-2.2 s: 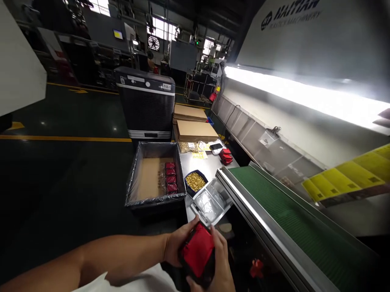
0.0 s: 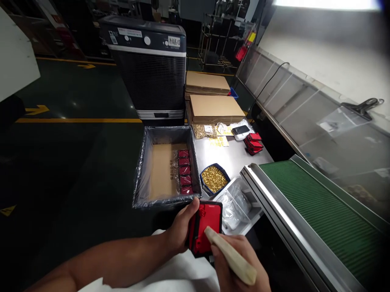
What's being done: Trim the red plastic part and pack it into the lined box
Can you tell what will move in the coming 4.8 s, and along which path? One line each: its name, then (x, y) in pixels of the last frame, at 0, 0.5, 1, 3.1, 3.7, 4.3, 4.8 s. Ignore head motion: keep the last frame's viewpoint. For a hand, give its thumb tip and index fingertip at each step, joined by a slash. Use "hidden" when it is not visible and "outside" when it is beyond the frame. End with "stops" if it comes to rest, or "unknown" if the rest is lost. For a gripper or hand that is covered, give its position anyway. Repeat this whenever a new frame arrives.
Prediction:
red and black plastic housing: (206, 227) (200, 225) (198, 224) (209, 236) (210, 250) (202, 257) (207, 255)
pale wooden hand tool: (230, 255) (215, 251) (235, 256) (251, 230) stops
left hand: (199, 196)/(210, 211) (193, 198)/(206, 211) (188, 190)/(211, 205) (193, 225)/(208, 210) outside/(214, 211) outside/(223, 232) outside/(224, 231)
right hand: (218, 238)/(219, 233) (207, 233)/(208, 229) (214, 239)/(217, 234) (243, 238)/(240, 232) outside/(230, 231) (220, 248)/(215, 234) (245, 241)/(233, 240)

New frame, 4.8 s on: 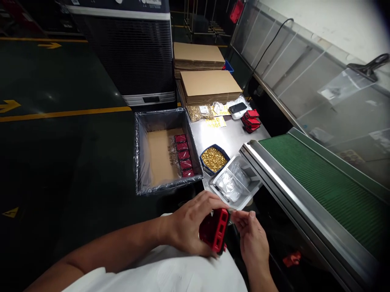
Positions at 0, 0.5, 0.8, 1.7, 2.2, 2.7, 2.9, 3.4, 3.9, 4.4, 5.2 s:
red and black plastic housing: (215, 230) (187, 216) (178, 218) (190, 195) (186, 197) (187, 203) (187, 206) (188, 211) (189, 217) (189, 220) (188, 223)
small metal clipper: hidden (229, 218) (237, 221) (218, 215) (214, 191) (189, 196) (187, 195) (187, 202) (192, 202) (192, 204) (192, 207)
left hand: (219, 263)/(229, 206) (191, 198)/(192, 196) (184, 192)/(176, 199) (182, 169)/(197, 177) (177, 167)/(194, 175) (172, 169)/(197, 177) (172, 171)/(199, 179) (175, 175)/(201, 183) (179, 176)/(205, 188) (178, 179)/(206, 192) (177, 178)/(208, 195)
right hand: (248, 212)/(236, 213) (232, 221)/(233, 215) (233, 221)/(235, 222) (214, 215)/(215, 216) (213, 196)/(212, 190) (191, 201)/(189, 202) (188, 200)/(187, 202) (189, 207)/(188, 209) (196, 208)/(194, 205) (197, 211)/(194, 207) (197, 213)/(195, 208)

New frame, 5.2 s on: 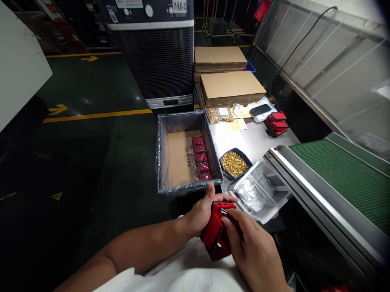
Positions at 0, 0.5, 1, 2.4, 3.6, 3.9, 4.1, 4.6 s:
red and black plastic housing: (218, 230) (220, 228) (229, 225) (242, 217) (244, 228) (243, 225) (243, 233) (239, 219)
small metal clipper: (225, 213) (237, 213) (247, 229) (266, 207) (272, 226) (274, 234) (279, 232) (274, 239)
left hand: (208, 181)/(237, 202) (210, 180)/(235, 200) (209, 182)/(229, 198) (240, 232)/(235, 207) (257, 252)/(248, 201) (249, 265)/(248, 194) (248, 277)/(253, 201) (242, 258)/(236, 194)
right hand: (229, 221)/(226, 215) (237, 224)/(236, 216) (250, 231)/(246, 224) (269, 205)/(262, 207) (293, 213)/(282, 213) (264, 234)/(256, 207) (260, 233)/(256, 218) (254, 245)/(260, 205)

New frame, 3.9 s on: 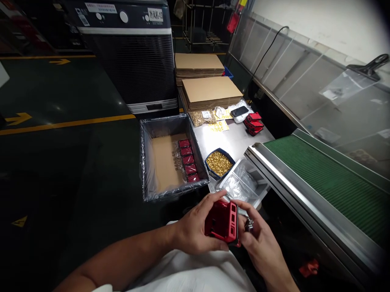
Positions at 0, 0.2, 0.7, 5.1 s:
left hand: (229, 258)/(225, 191) (228, 270)/(228, 197) (219, 252)/(213, 192) unknown
right hand: (240, 227)/(235, 203) (237, 226)/(235, 213) (233, 239)/(239, 200) unknown

